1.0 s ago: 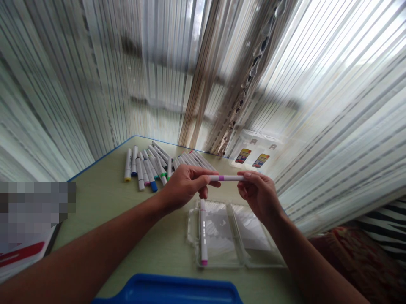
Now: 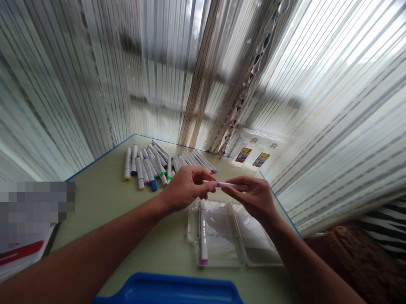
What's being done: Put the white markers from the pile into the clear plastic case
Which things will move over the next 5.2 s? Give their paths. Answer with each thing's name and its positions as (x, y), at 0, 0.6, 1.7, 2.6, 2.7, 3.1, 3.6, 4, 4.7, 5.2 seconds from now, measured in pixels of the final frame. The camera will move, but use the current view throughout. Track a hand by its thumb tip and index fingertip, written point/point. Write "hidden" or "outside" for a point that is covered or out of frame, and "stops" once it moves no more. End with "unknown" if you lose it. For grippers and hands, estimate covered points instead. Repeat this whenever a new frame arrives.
white marker with purple band: (225, 185) (224, 186) (216, 175) (225, 172) (227, 172) (227, 172) (225, 174) (223, 182) (223, 186) (217, 176)
left hand: (220, 186)/(218, 186) (219, 182)/(221, 186) (201, 164)/(205, 166) (213, 168)/(215, 169) (214, 169)/(218, 170) (213, 170)/(218, 169) (214, 173)/(215, 173) (220, 182)/(216, 181) (221, 186)/(220, 186) (209, 170)/(211, 171)
right hand: (222, 190)/(224, 186) (221, 190)/(223, 192) (235, 185)/(225, 175) (245, 169)/(237, 170) (247, 167)/(239, 169) (248, 166)/(240, 170) (244, 169)/(237, 172) (226, 184)/(227, 184) (220, 190)/(220, 192) (230, 181)/(223, 175)

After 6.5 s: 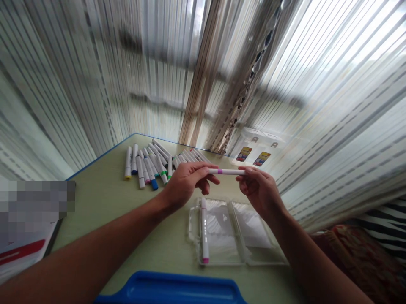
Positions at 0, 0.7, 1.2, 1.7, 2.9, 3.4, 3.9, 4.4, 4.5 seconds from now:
white marker with purple band: (226, 171) (228, 173) (227, 174) (222, 177) (221, 177) (217, 173) (217, 174) (223, 185) (224, 186)
left hand: (212, 170)/(220, 169) (216, 177)/(221, 172) (216, 177)/(217, 176) (219, 180)/(214, 179) (211, 170)/(212, 172) (204, 165)/(205, 168) (215, 170)/(211, 174) (223, 184)/(216, 189) (223, 185)/(217, 191)
right hand: (246, 170)/(240, 170) (245, 169)/(240, 169) (245, 169)/(239, 170) (238, 176)/(236, 179) (229, 183)/(223, 179) (236, 180)/(227, 173) (233, 179)/(231, 177) (224, 187)/(227, 188) (222, 189)/(226, 189)

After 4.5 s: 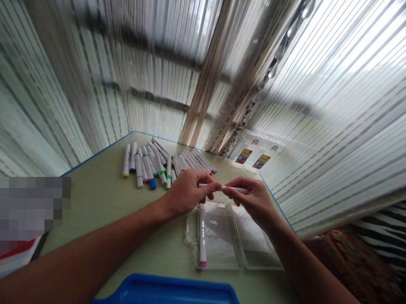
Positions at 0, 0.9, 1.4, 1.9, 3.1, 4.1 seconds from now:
white marker with purple band: (223, 187) (221, 181) (216, 172) (219, 180) (224, 171) (226, 194)
left hand: (223, 187)/(217, 193) (216, 175)/(216, 177) (204, 159)/(202, 163) (227, 182)/(228, 178) (212, 165)/(209, 170) (212, 188)/(219, 187)
right hand: (222, 190)/(226, 191) (229, 184)/(226, 183) (235, 182)/(225, 174) (217, 198)/(215, 197) (239, 179)/(239, 173) (230, 203)/(232, 198)

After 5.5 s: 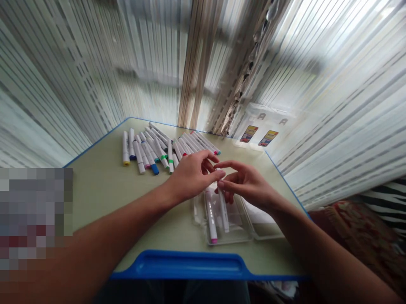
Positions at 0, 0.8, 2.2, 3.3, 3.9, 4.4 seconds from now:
white marker with purple band: (223, 205) (217, 214) stops
left hand: (225, 174)/(221, 165) (220, 184)/(218, 177) (208, 179)/(216, 180) (208, 173)/(217, 173) (194, 163)/(195, 164) (192, 163)/(196, 164)
right hand: (220, 185)/(214, 170) (213, 200)/(210, 181) (219, 216)/(212, 186) (219, 181)/(221, 180) (222, 174)/(225, 182) (222, 175)/(224, 181)

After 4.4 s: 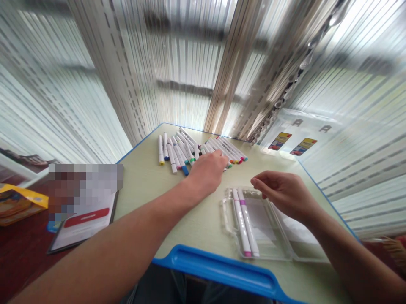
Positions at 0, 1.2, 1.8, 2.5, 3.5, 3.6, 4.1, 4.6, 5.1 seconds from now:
white marker with red band: hidden (242, 152) (250, 157) (254, 174) (261, 169) (260, 170) (264, 170) (263, 168) (281, 166)
left hand: (220, 167)/(223, 168) (237, 155)/(249, 156) (246, 151)/(242, 147) (261, 178)/(259, 178) (248, 160)/(251, 157) (246, 160)/(250, 156) (252, 162)/(251, 158) (250, 162)/(250, 158) (266, 163)/(275, 159)
right hand: (252, 181)/(252, 188) (271, 163)/(263, 165) (269, 166)/(264, 174) (260, 177)/(258, 185) (262, 174)/(258, 173) (260, 175)/(258, 173) (259, 176)/(261, 172) (264, 172)/(262, 169) (285, 165)/(286, 167)

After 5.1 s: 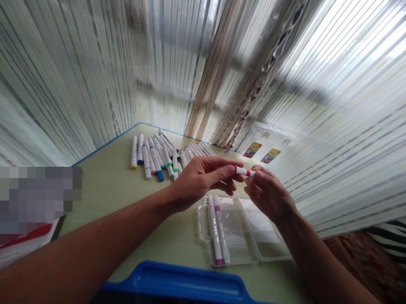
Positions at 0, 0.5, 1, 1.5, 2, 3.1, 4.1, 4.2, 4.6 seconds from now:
white marker with red band: (251, 174) (253, 176) (251, 178) (250, 179) (246, 177) (248, 176) (247, 178) (246, 178) (242, 179)
left hand: (238, 171)/(246, 167) (241, 181)/(247, 171) (238, 172)/(241, 178) (239, 184)/(241, 177) (229, 171)/(231, 173) (230, 171)/(233, 173) (236, 177)/(232, 177) (236, 179)/(232, 178) (231, 175)/(228, 179)
right hand: (255, 172)/(256, 175) (255, 175)/(256, 175) (253, 177)/(255, 178) (253, 178)/(255, 178) (247, 176)/(250, 177) (251, 172)/(254, 177) (248, 174)/(250, 178) (247, 175)/(250, 178) (237, 182)/(240, 181)

